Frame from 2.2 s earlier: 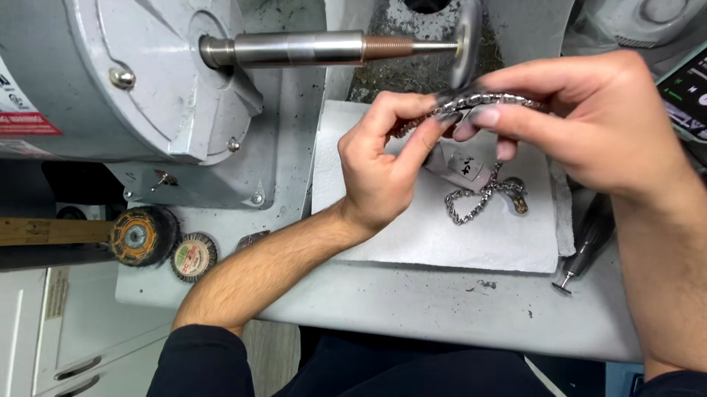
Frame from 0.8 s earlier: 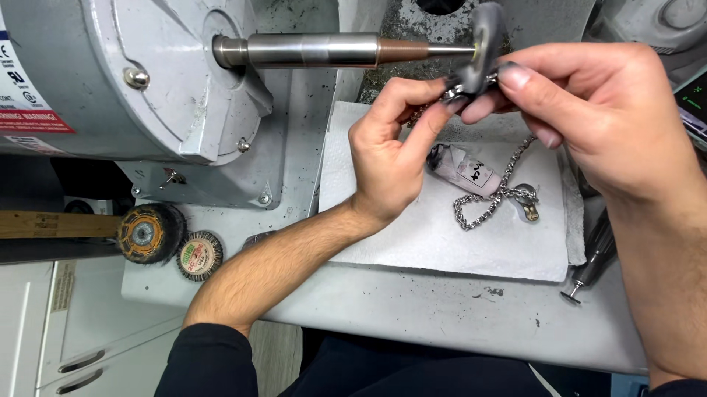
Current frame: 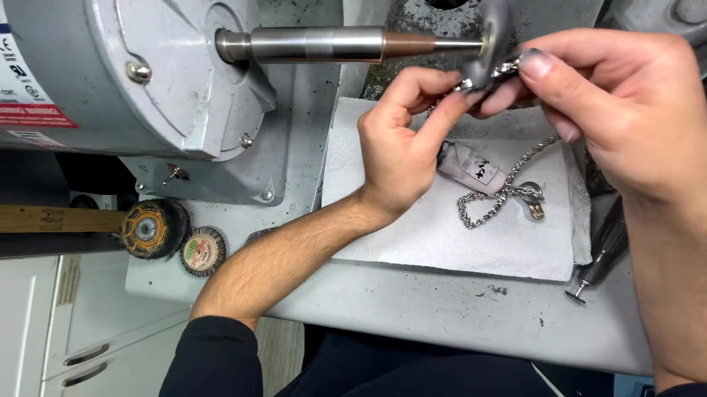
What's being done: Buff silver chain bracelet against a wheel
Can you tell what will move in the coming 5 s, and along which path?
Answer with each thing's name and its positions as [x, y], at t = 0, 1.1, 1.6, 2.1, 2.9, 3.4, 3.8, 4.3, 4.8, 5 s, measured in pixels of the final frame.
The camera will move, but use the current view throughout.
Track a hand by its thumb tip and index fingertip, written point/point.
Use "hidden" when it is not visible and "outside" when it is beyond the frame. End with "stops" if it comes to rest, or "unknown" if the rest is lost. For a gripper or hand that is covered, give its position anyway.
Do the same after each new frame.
silver link chain: [506, 68] [506, 101] [485, 100] [501, 73] [500, 74] [502, 73] [508, 67] [496, 106] [499, 77] [501, 74]
left hand: [465, 93]/[459, 87] [474, 124]/[467, 106] [446, 113]/[452, 96] [452, 96]/[453, 83] [465, 95]/[459, 87] [471, 97]/[462, 95] [460, 96]/[452, 94] [464, 119]/[459, 106] [459, 99]/[457, 88] [465, 96]/[459, 86]
right hand: [525, 54]/[495, 64] [544, 79]/[509, 91] [507, 96]/[486, 113] [505, 70]/[486, 70] [516, 65]/[497, 69] [520, 56]/[506, 78] [505, 67]/[494, 79] [510, 107]/[500, 101] [505, 79]/[493, 77] [510, 75]/[500, 66]

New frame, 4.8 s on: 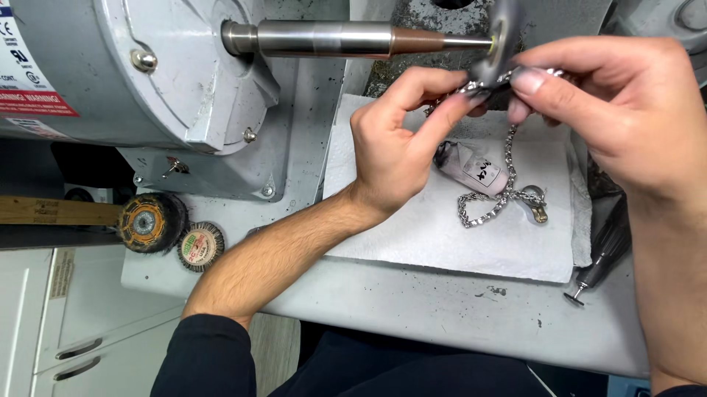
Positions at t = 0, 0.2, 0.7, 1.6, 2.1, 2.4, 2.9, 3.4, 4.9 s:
silver link chain: [508, 75] [510, 72] [514, 75] [515, 68] [516, 88] [514, 97] [515, 71] stops
left hand: [468, 96]/[466, 85] [474, 93]/[468, 84] [481, 96]/[474, 88] [471, 92]/[456, 92] [480, 119]/[473, 94] [465, 109]/[462, 93] [462, 95]/[462, 78] [469, 93]/[468, 81] [470, 94]/[464, 86]
right hand: [514, 77]/[502, 75] [519, 74]/[509, 64] [527, 70]/[514, 70] [522, 67]/[507, 64] [541, 77]/[525, 76] [510, 112]/[515, 92] [502, 74]/[506, 63] [510, 73]/[518, 57] [503, 82]/[510, 64]

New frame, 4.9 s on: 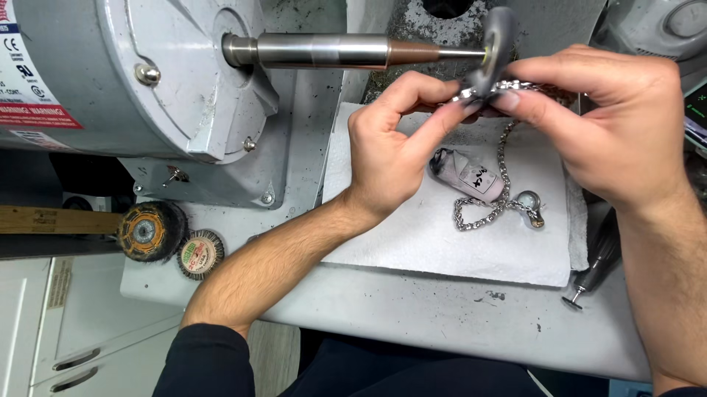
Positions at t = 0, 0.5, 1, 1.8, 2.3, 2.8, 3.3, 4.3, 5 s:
right hand: [498, 92]/[505, 75] [498, 86]/[502, 76] [495, 88]/[503, 76] [497, 102]/[502, 85] [498, 82]/[503, 71] [493, 84]/[499, 76] [493, 92]/[494, 82] [498, 82]/[511, 74] [506, 80]/[513, 72]

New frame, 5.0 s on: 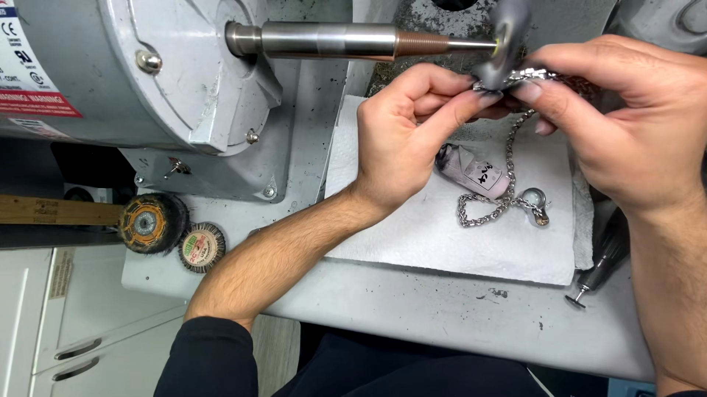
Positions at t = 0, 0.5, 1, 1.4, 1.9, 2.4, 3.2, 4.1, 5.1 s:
silver link chain: [530, 74] [530, 74] [532, 73] [531, 72] [530, 74] [535, 69] [510, 126] [506, 119] [536, 139]
left hand: [484, 99]/[479, 93] [485, 97]/[478, 96] [488, 96]/[480, 97] [483, 95]/[475, 97] [483, 99]/[470, 96] [486, 91]/[480, 94] [455, 133]/[454, 115] [461, 128]/[464, 112] [442, 147]/[427, 117]
right hand: [515, 73]/[523, 64] [516, 70]/[521, 65] [524, 69]/[523, 64] [516, 68]/[518, 63] [514, 72]/[521, 63] [522, 67]/[525, 60] [491, 129]/[517, 109] [502, 142]/[512, 111] [547, 185]/[552, 163]

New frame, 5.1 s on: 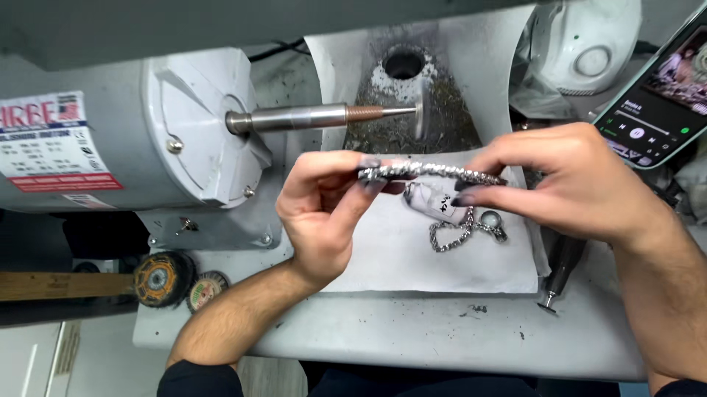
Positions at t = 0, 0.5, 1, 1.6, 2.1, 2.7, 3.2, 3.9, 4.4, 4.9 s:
silver link chain: [442, 171] [429, 221] [368, 226] [363, 266] [324, 273] outside hidden [357, 388] [368, 279] [351, 272]
left hand: [376, 183]/[362, 165] [321, 240]/[309, 226] [289, 261]/[273, 250] [210, 303]/[179, 296] [144, 316]/[107, 319] outside unknown
right hand: [465, 202]/[465, 187] [462, 227]/[463, 210] [385, 247]/[380, 247] [473, 247]/[474, 224] [454, 245]/[466, 235] [470, 338]/[479, 337] outside [538, 329]/[516, 298] [438, 252]/[438, 246] [430, 246]/[425, 231]

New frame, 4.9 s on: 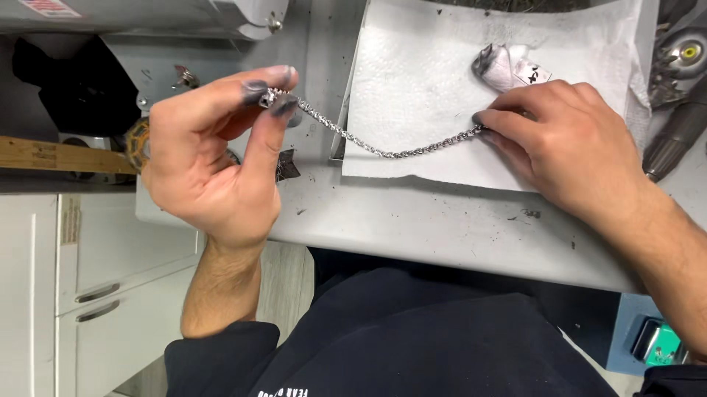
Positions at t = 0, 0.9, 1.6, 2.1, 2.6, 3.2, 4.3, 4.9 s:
silver link chain: [392, 154] [443, 154] [468, 159] [472, 159] [474, 164] [484, 166] [656, 201] [527, 155]
wrapped pale polishing compound bar: [510, 69] [519, 80] outside [594, 0] [600, 8] [594, 2] hidden [694, 193]
left hand: [285, 99]/[241, 93] [395, 132]/[377, 100] [503, 75]/outside [506, 63]/outside [508, 63]/outside [518, 61]/outside unknown
right hand: [488, 138]/[486, 119] [495, 103]/[538, 56] outside outside outside [561, 9]/outside [435, 197]/[444, 164] [608, 225]/[610, 205]

